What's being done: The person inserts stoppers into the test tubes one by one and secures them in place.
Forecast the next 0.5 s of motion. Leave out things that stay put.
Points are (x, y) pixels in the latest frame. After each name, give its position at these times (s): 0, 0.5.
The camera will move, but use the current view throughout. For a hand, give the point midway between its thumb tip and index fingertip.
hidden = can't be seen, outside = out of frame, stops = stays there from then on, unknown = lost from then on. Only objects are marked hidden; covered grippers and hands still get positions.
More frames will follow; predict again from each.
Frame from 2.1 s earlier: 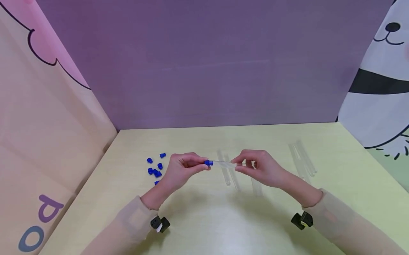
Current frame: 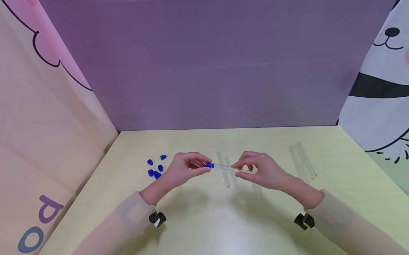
blue stopper: (210, 165) (219, 165)
clear test tube: (233, 170) (242, 170)
right hand: (228, 171) (237, 173)

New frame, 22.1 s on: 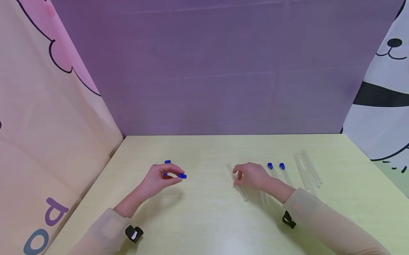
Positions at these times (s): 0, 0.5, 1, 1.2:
clear test tube: (237, 183) (240, 181) (237, 178) (239, 174)

